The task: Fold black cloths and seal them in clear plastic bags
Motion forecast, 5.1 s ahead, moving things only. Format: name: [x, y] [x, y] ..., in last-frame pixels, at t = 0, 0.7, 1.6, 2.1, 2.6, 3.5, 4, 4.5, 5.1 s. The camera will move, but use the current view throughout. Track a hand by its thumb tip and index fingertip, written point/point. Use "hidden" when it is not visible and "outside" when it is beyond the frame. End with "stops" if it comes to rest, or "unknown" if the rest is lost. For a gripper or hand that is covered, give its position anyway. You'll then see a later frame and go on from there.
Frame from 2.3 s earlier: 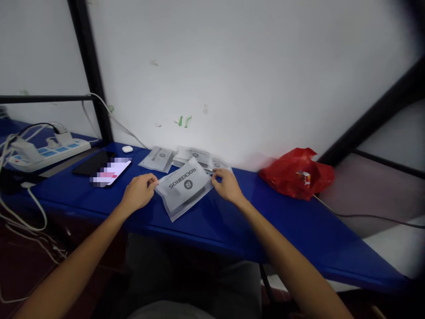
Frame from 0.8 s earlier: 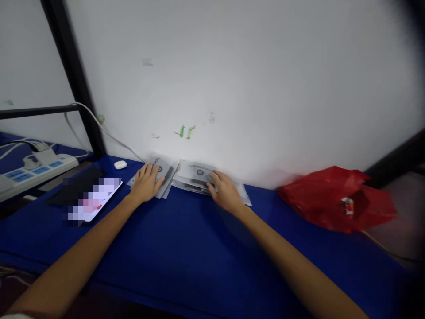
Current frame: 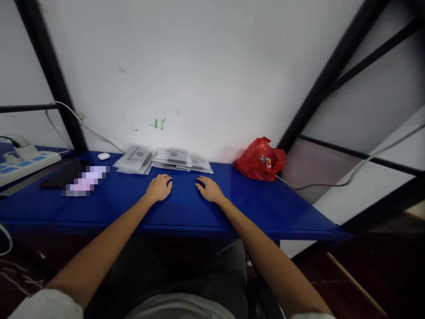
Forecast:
frosted plastic bag with logo: [172, 155] [172, 155] [172, 156] [175, 166] [173, 178] [174, 176] [176, 178] [178, 179] [177, 193]
right hand: [196, 184]/[197, 179] [196, 175]/[194, 173] [186, 166]/[185, 164] [192, 178]/[188, 179] [197, 192]/[194, 190] [197, 191]/[193, 193] [197, 191]/[193, 193] [205, 185]/[201, 186] [199, 195]/[195, 193]

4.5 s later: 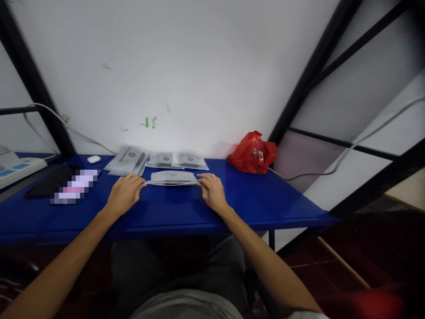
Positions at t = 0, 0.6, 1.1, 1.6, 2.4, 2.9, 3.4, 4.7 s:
frosted plastic bag with logo: [173, 178] [173, 193] [181, 204] [188, 207] [170, 194] [139, 189] [135, 190] [135, 190]
left hand: [145, 183]/[146, 186] [178, 179]/[178, 177] [175, 178]/[170, 187] [165, 185]/[164, 189] [146, 176]/[149, 179] [166, 189]/[164, 184] [175, 184]/[175, 180] [170, 178]/[174, 175]
right hand: [200, 182]/[196, 184] [194, 193]/[191, 192] [188, 195]/[189, 187] [191, 195]/[192, 186] [208, 185]/[209, 180] [207, 184]/[209, 180] [213, 184]/[213, 179] [214, 185]/[214, 180]

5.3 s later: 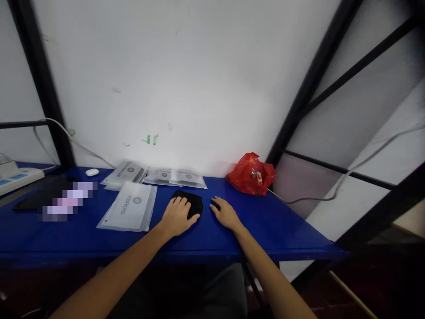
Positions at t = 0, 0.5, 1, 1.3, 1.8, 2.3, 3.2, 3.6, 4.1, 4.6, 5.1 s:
black cloth: [187, 204] [185, 203] [180, 202] [178, 202] [195, 211] [178, 207] [181, 207] [185, 204] [182, 203] [182, 195] [182, 218]
left hand: [199, 213]/[190, 210] [189, 212]/[190, 209] [186, 209]/[183, 202] [185, 209]/[180, 204] [190, 205]/[191, 206] [160, 191]/[161, 188] [147, 189]/[146, 183] [163, 206]/[162, 205] [161, 199]/[160, 195] [162, 184]/[162, 184] [165, 229]/[164, 221]
right hand: [211, 205]/[211, 199] [211, 205]/[211, 199] [211, 205]/[210, 199] [210, 205]/[210, 199] [210, 205]/[209, 200] [193, 222]/[190, 214] [218, 212]/[208, 206] [203, 207]/[202, 203] [198, 203]/[198, 199] [203, 194]/[202, 193] [196, 216]/[197, 209]

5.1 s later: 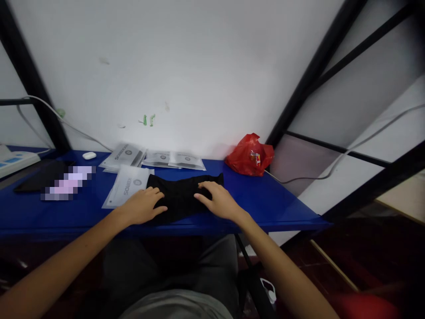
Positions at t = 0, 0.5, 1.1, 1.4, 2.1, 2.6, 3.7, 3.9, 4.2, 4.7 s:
frosted plastic bag with logo: [127, 187] [127, 187] [127, 187] [127, 187] [127, 187] [127, 187] [128, 179] [126, 177] stops
black cloth: [182, 197] [181, 188] [181, 189] [182, 206] [183, 204] [183, 193] stops
left hand: [166, 207]/[165, 200] [166, 192]/[163, 188] [164, 182]/[160, 183] [163, 181]/[164, 185] [157, 173]/[158, 173] [167, 172]/[164, 167] [155, 178]/[157, 169] [144, 178]/[149, 171] [160, 176]/[157, 172] [157, 179]/[157, 173]
right hand: [196, 195]/[196, 189] [193, 190]/[191, 180] [204, 186]/[199, 184] [211, 190]/[216, 197] [209, 187]/[207, 181] [205, 175]/[203, 169] [202, 184]/[202, 178] stops

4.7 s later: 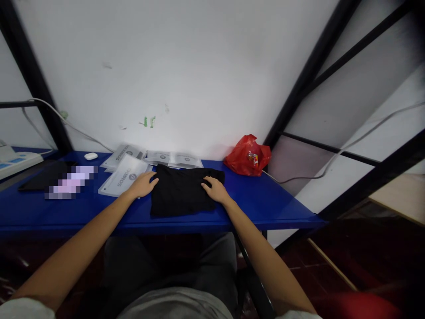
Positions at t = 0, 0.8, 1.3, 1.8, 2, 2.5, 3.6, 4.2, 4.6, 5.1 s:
black cloth: [183, 191] [181, 187] [180, 187] [182, 186] [181, 184] [183, 184] [183, 192] [187, 188] [188, 188] [192, 196]
left hand: [158, 178]/[157, 173] [156, 174]/[157, 172] [154, 208]/[160, 202] [150, 199]/[153, 200] [152, 186]/[155, 186] [155, 185]/[158, 183] [151, 187]/[151, 191] [162, 189]/[164, 181] [161, 188]/[163, 183] [166, 203]/[160, 200]
right hand: [202, 184]/[202, 178] [202, 179]/[200, 174] [203, 207]/[200, 201] [207, 201]/[203, 202] [205, 188]/[205, 192] [200, 187]/[199, 182] [207, 187]/[202, 187] [187, 195]/[189, 183] [213, 186]/[212, 179] [221, 184]/[220, 175]

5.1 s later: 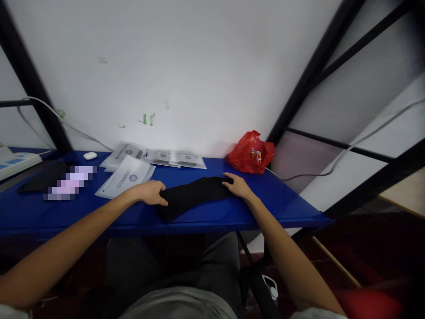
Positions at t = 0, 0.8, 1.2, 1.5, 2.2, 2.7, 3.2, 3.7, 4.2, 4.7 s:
black cloth: [193, 195] [177, 189] [191, 191] [184, 189] [179, 188] [176, 187] [189, 190] [189, 192] [182, 188] [178, 188]
left hand: [167, 203]/[160, 200] [152, 168]/[148, 163] [179, 184]/[180, 178] [172, 183]/[172, 179] [169, 184]/[161, 185] [158, 174]/[159, 168] [191, 198]/[194, 185] [185, 193]/[188, 190] [167, 187]/[171, 182] [144, 187]/[144, 189]
right hand: [223, 182]/[222, 173] [215, 186]/[214, 181] [216, 186]/[215, 181] [191, 186]/[187, 178] [184, 191]/[179, 189] [213, 186]/[212, 180] [215, 190]/[215, 183] [202, 194]/[196, 187] [193, 191]/[187, 185] [175, 191]/[172, 182]

